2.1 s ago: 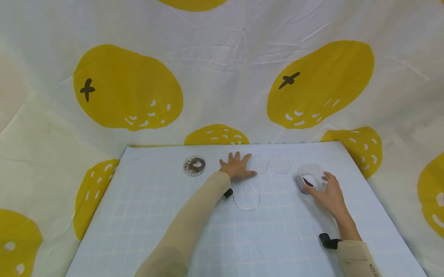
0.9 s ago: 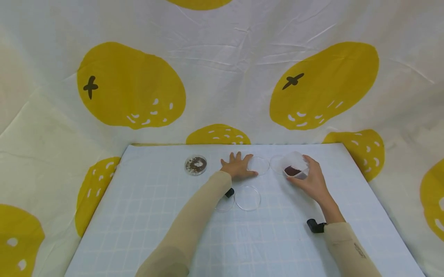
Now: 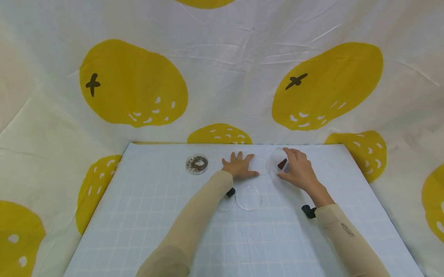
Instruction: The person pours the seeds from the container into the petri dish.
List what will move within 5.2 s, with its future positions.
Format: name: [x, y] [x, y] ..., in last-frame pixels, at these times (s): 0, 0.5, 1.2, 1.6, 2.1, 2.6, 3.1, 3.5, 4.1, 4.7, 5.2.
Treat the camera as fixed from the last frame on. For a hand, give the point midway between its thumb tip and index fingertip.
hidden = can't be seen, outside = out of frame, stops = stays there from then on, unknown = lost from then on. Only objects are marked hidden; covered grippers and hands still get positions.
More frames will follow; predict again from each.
right hand: [283, 162] [279, 161] [275, 160] stops

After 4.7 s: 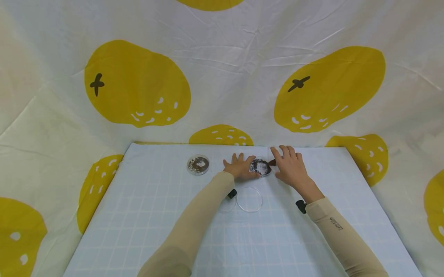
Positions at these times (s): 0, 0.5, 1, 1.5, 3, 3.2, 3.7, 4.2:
clear plastic seed container: [274, 159] [275, 160] [277, 163] [287, 162] [312, 171] [319, 172] [325, 177] [326, 178]
right hand: [275, 162] [277, 162] [280, 163] [289, 163] [321, 172] [327, 174] [334, 178] [335, 180]

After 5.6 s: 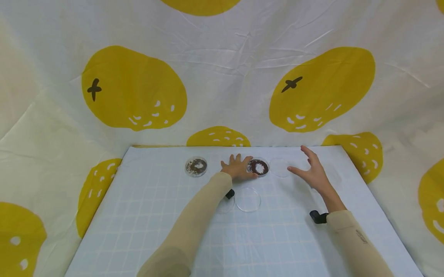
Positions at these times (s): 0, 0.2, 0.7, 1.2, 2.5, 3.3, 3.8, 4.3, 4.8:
clear petri dish lid: [281, 167] [281, 167] [281, 167] [281, 167] [281, 166] [279, 165] [274, 163] [265, 162] [260, 162]
right hand: [297, 157] [290, 160] [284, 167] [285, 169] [283, 166] [282, 165] [274, 164] [264, 161] [260, 162]

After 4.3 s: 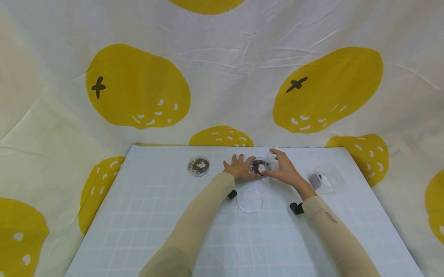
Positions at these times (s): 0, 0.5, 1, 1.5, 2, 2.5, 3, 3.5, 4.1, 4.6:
clear petri dish lid: [268, 163] [264, 163] [258, 164] [257, 165] stops
right hand: [267, 161] [263, 162] [258, 164] [256, 165] [256, 166] [256, 166] [265, 168] [270, 184] [303, 179] [332, 176]

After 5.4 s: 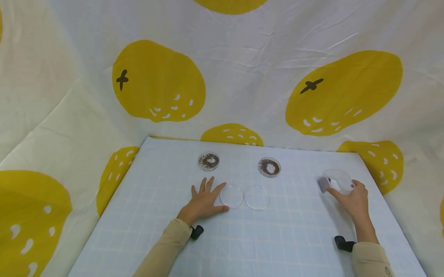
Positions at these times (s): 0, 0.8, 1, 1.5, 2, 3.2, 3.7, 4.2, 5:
clear plastic seed container: [335, 182] [318, 178] [310, 177] [287, 179] [268, 185] [249, 187] [246, 187] [243, 187] [242, 187]
right hand: [346, 185] [325, 179] [316, 178] [291, 181] [270, 185] [250, 188] [246, 190] stops

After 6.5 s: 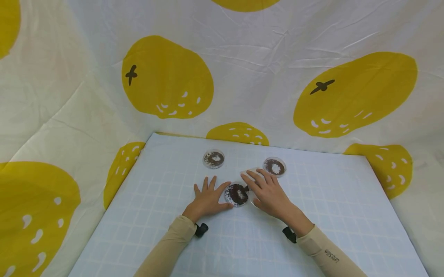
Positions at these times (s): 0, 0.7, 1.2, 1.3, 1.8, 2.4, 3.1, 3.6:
clear plastic seed container: [247, 186] [249, 186] [259, 182] [263, 182] [275, 180] [288, 178] [313, 173] [324, 174]
right hand: [247, 189] [249, 188] [261, 184] [264, 183] [279, 182] [296, 178] [320, 174] [332, 175]

